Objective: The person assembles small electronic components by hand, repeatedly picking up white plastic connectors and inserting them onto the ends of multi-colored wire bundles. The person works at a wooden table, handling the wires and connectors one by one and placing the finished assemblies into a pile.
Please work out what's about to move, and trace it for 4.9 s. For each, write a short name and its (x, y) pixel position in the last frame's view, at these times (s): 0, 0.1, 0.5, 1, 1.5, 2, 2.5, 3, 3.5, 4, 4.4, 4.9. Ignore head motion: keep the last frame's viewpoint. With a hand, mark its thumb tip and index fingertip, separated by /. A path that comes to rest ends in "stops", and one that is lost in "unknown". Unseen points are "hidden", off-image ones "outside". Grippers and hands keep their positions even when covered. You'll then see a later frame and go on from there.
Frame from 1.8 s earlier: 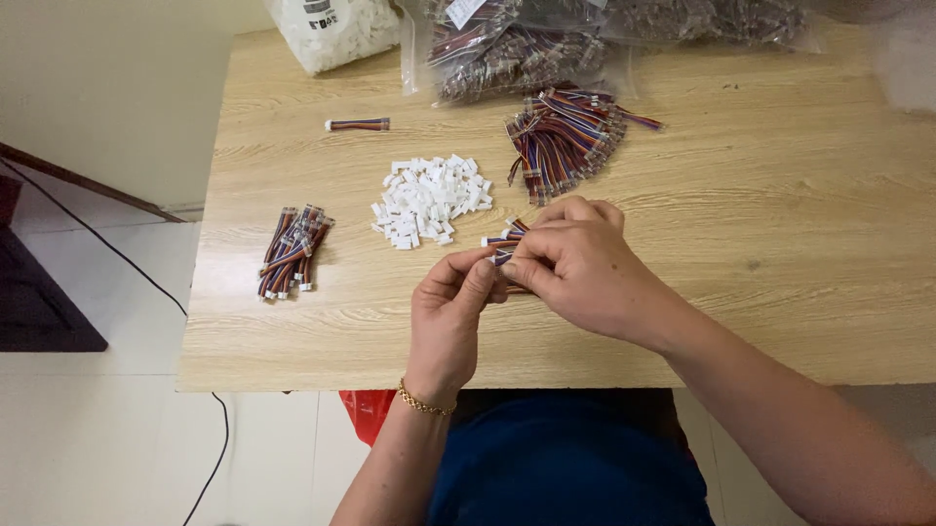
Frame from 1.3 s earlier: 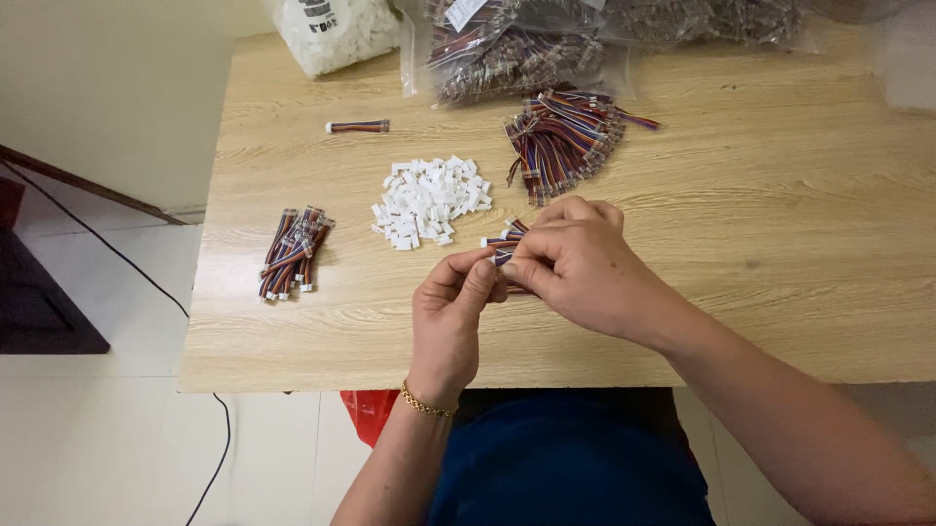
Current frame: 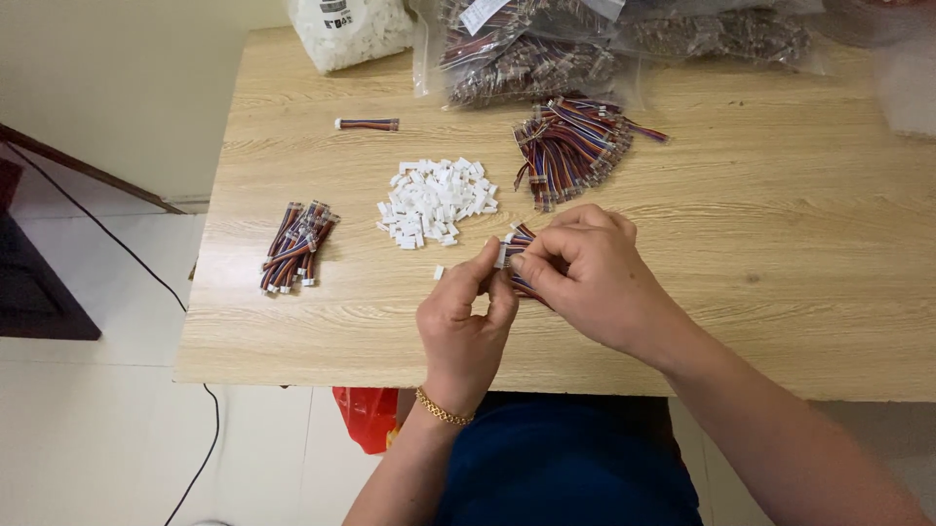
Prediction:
multi-colored wire bundle: (518, 251) (517, 252) (508, 252) (517, 262) (515, 259) (516, 260) (519, 260) (522, 260) (520, 261) (526, 267) (533, 248) (535, 263)
left hand: (497, 273)/(494, 242) (496, 275)/(492, 243) (486, 273)/(482, 244) (491, 275)/(490, 257) (491, 273)/(492, 255) (496, 272)/(495, 254) (501, 268)/(498, 250) (505, 268)/(504, 250) (506, 271)/(503, 252) (509, 278)/(506, 260) (484, 263)/(484, 244) (493, 263)/(489, 252)
right hand: (521, 262)/(530, 276) (519, 263)/(528, 282) (508, 265)/(517, 284) (516, 269)/(523, 283) (518, 267)/(526, 280) (518, 268)/(526, 283) (528, 266)/(527, 275) (528, 264)/(537, 277) (529, 266)/(533, 273) (526, 275)/(535, 281) (574, 232)/(572, 214) (564, 259)/(558, 263)

